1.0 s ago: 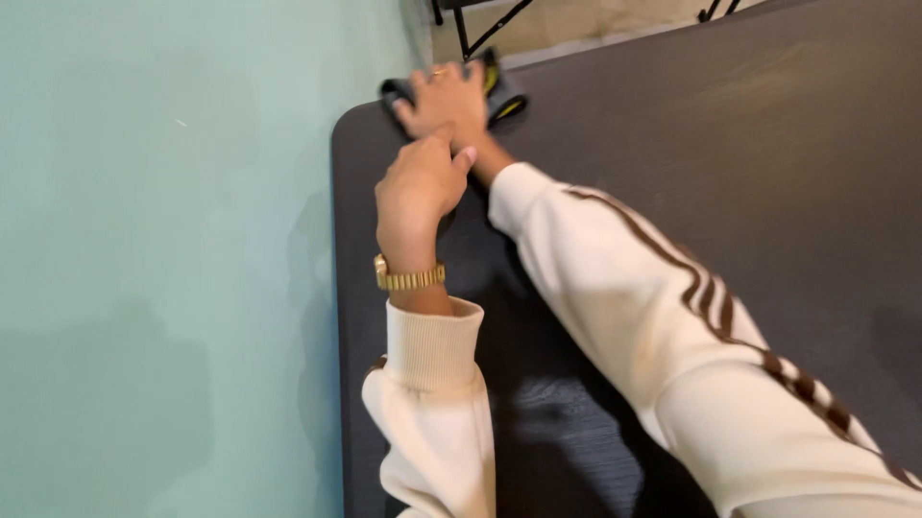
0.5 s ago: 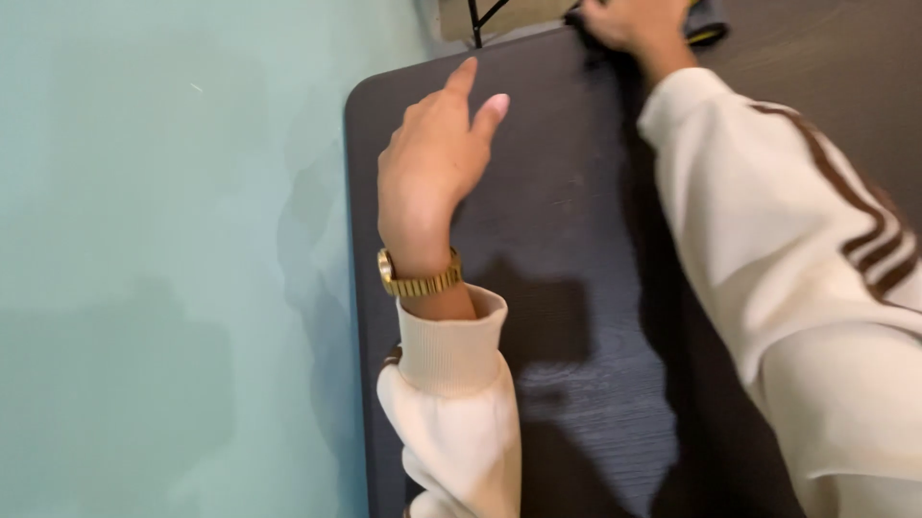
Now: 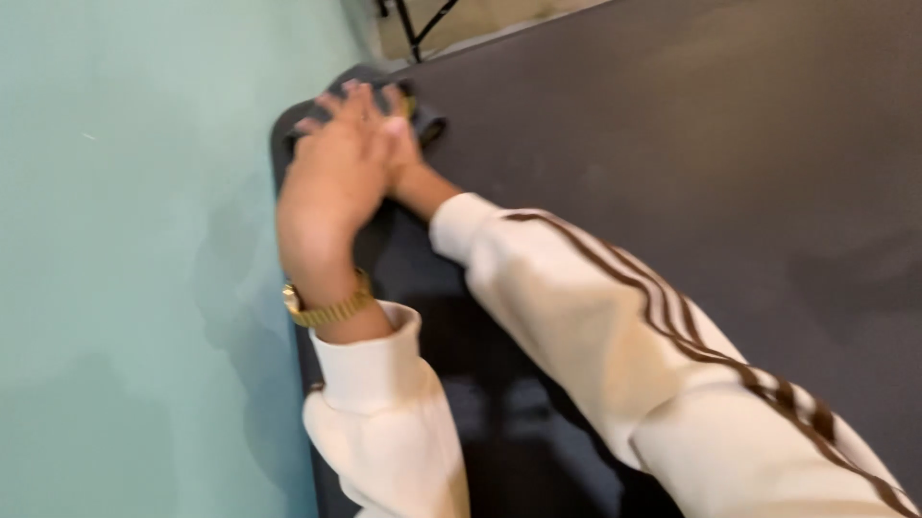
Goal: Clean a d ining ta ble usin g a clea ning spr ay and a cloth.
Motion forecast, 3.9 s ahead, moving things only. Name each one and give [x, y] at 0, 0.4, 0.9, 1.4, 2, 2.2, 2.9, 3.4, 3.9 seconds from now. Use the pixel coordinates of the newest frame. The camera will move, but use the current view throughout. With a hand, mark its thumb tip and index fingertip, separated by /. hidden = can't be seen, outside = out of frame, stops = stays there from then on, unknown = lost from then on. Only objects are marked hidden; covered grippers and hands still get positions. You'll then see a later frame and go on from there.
dark gray cloth with yellow trim: [369, 115] [585, 91] [537, 161] [580, 279] [575, 401] [727, 393] [887, 387] [889, 402] [784, 427]
left hand: [388, 120]/[357, 84] [381, 115]/[349, 84] [368, 141]/[332, 100] [450, 179]/[424, 128] [605, 217]/[607, 158] [618, 228]/[623, 170] [735, 224]/[755, 168] [739, 217]/[751, 168] [803, 212]/[828, 147]
right hand: [332, 154]/[309, 123] [522, 98]/[526, 58] [491, 198]/[469, 164] [552, 330]/[512, 296] [565, 451]/[522, 466] [703, 426]/[648, 450] [808, 435]/[799, 409] [850, 449]/[805, 419] [762, 469]/[731, 398]

